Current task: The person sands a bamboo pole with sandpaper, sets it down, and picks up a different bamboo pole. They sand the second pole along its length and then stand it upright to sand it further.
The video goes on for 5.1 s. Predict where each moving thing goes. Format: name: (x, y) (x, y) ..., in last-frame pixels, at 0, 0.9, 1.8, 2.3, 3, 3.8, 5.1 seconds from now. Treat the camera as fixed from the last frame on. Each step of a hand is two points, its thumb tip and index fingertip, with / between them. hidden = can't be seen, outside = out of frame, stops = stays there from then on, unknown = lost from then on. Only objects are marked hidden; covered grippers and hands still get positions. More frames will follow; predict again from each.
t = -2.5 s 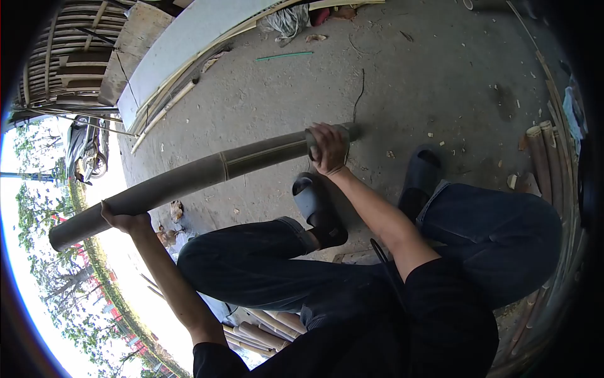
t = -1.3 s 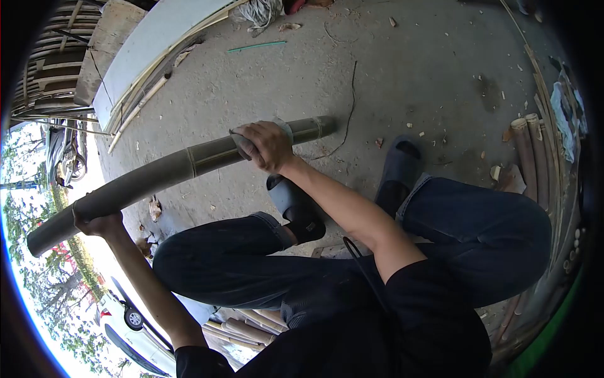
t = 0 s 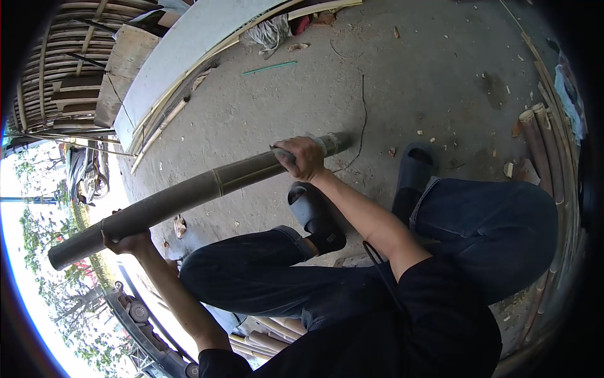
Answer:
thick green-brown bamboo pole: (216, 182) (198, 190) (206, 185) (215, 182) (212, 183) (199, 189) (221, 183)
sandpaper sheet: (295, 153) (223, 179) (233, 176) (326, 136) (307, 145) (224, 183) (296, 160)
left hand: (104, 233)/(107, 214) (99, 243)/(104, 217) (102, 227)/(110, 212) (111, 219)/(122, 215) (113, 217)/(127, 215) (114, 216)/(122, 216) (98, 229)/(105, 214)
right hand: (277, 153)/(279, 147) (205, 183)/(208, 176) (216, 197)/(209, 171) (311, 129)/(311, 120) (297, 152)/(299, 130) (211, 200)/(204, 175) (282, 156)/(285, 153)

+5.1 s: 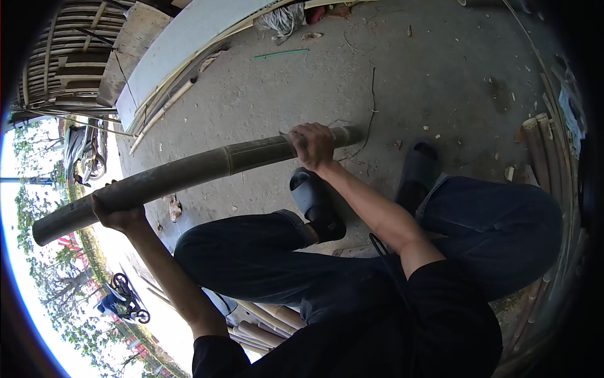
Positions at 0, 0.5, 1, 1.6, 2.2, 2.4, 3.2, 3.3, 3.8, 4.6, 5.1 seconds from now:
sandpaper sheet: (305, 142) (347, 139) (333, 141) (343, 128) (343, 121) (289, 136) (331, 113) (320, 118) (332, 111) (308, 131) (336, 128)
left hand: (93, 199)/(101, 185) (95, 209)/(100, 183) (97, 213)/(100, 183) (83, 205)/(95, 179) (96, 193)/(102, 185) (100, 188)/(109, 184) (122, 194)/(134, 193) (119, 191)/(130, 189) (117, 193)/(128, 191) (97, 202)/(103, 178) (104, 204)/(109, 186)
right hand: (291, 136)/(294, 135) (344, 140)/(342, 127) (326, 136)/(326, 129) (340, 123)/(341, 116) (335, 125)/(343, 109) (280, 153)/(289, 121) (318, 123)/(327, 100) (307, 128)/(318, 105) (325, 112)/(329, 103) (295, 127)/(299, 124) (322, 144)/(324, 122)

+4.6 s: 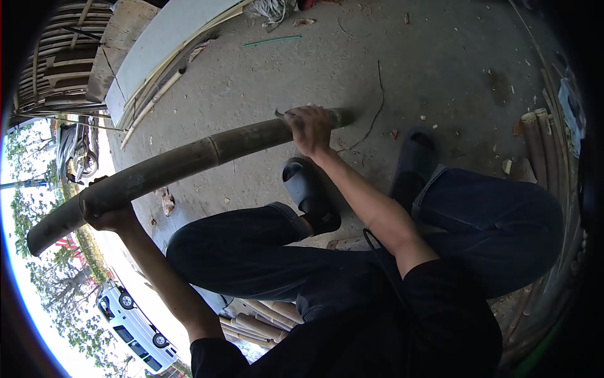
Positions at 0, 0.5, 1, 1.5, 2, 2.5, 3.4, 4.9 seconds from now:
thick green-brown bamboo pole: (211, 151) (210, 154) (189, 156) (210, 150) (209, 156) (210, 153) (216, 148) (208, 150)
sandpaper sheet: (300, 121) (330, 117) (187, 152) (327, 121) (246, 137) (261, 136) (309, 114) (303, 113)
left hand: (86, 205)/(91, 179) (93, 207)/(98, 187) (85, 203)/(90, 181) (96, 195)/(100, 189) (97, 202)/(101, 192) (91, 203)/(93, 184) (75, 214)/(80, 190) (88, 194)/(93, 186)
right hand: (287, 116)/(290, 113) (315, 134)/(317, 111) (185, 181)/(159, 165) (325, 141)/(308, 132) (238, 152)/(235, 127) (259, 154)/(253, 127) (307, 141)/(315, 92) (294, 115)/(294, 104)

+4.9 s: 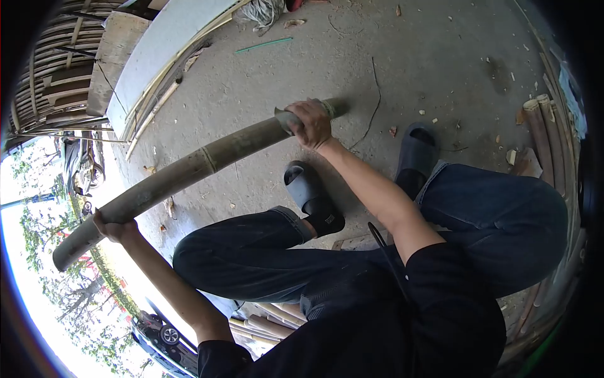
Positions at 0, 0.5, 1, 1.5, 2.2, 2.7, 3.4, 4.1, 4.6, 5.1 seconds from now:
thick green-brown bamboo pole: (208, 160) (205, 163) (205, 163) (206, 166) (209, 167) (208, 166) (209, 161) (213, 166) (201, 170) (214, 169)
sandpaper sheet: (297, 118) (292, 119) (269, 130) (275, 125) (316, 108) (295, 117) (285, 121) (331, 114) (217, 164) (339, 126)
left hand: (95, 211)/(99, 203) (102, 207)/(108, 202) (106, 206)/(111, 203) (111, 206)/(117, 203) (114, 210)/(122, 206) (116, 209)/(124, 206) (104, 210)/(111, 204) (103, 228)/(104, 208) (102, 230)/(103, 206) (87, 227)/(95, 210)
right hand: (287, 121)/(288, 109) (280, 126)/(281, 111) (257, 143)/(258, 120) (263, 136)/(266, 118) (305, 106)/(311, 100) (282, 125)/(286, 111) (266, 122)/(274, 117) (323, 101)/(324, 104) (207, 187)/(194, 160) (333, 143)/(332, 113)

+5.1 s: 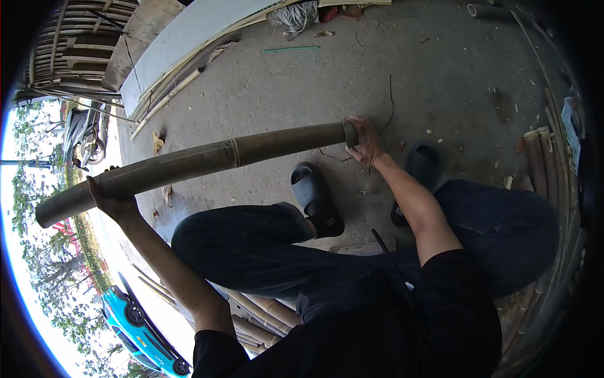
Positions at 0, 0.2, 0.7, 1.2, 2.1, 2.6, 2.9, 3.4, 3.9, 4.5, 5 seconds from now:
sandpaper sheet: (353, 133) (342, 135) (267, 143) (269, 143) (334, 127) (353, 134) (331, 137) (357, 132) (351, 126) (314, 144) (339, 128)
left hand: (88, 184)/(100, 170) (90, 185)/(101, 171) (85, 184)/(96, 165) (89, 180)/(100, 166) (105, 182)/(115, 176) (99, 191)/(108, 173) (96, 195)/(104, 170) (99, 197)/(105, 172) (101, 189)/(109, 171) (93, 212)/(92, 179) (87, 213)/(90, 186)
right hand: (345, 149)/(348, 120) (331, 156)/(338, 121) (258, 144)/(259, 130) (261, 151)/(260, 130) (327, 121)/(329, 121) (341, 126)/(343, 124) (323, 135)/(325, 129) (351, 135)/(355, 122) (343, 131)/(347, 117) (302, 140)/(305, 136) (335, 127)/(335, 122)

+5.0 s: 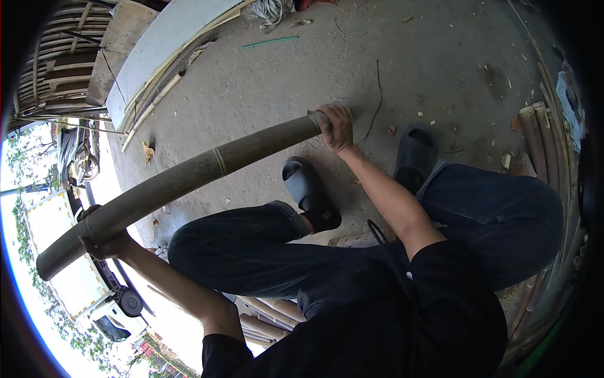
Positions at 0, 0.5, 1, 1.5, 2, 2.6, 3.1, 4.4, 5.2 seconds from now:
thick green-brown bamboo pole: (217, 162) (205, 171) (214, 158) (213, 158) (213, 158) (213, 157) (214, 158) (218, 158) (222, 148)
sandpaper sheet: (326, 119) (227, 160) (372, 95) (367, 97) (367, 97) (363, 94) (328, 105) (324, 117) (336, 107)
left hand: (84, 238)/(83, 211) (91, 256)/(77, 227) (88, 225)/(91, 205) (93, 208)/(101, 205) (94, 207)/(102, 203) (95, 208)/(103, 203) (96, 205)/(105, 201) (89, 220)/(92, 198) (88, 218)/(89, 194)
right hand: (320, 119)/(320, 114) (212, 177)/(210, 151) (384, 83)/(379, 93) (319, 108)/(326, 94) (319, 137)/(337, 112) (350, 95)/(361, 81) (327, 109)/(324, 98) (323, 124)/(319, 108) (329, 116)/(327, 102)

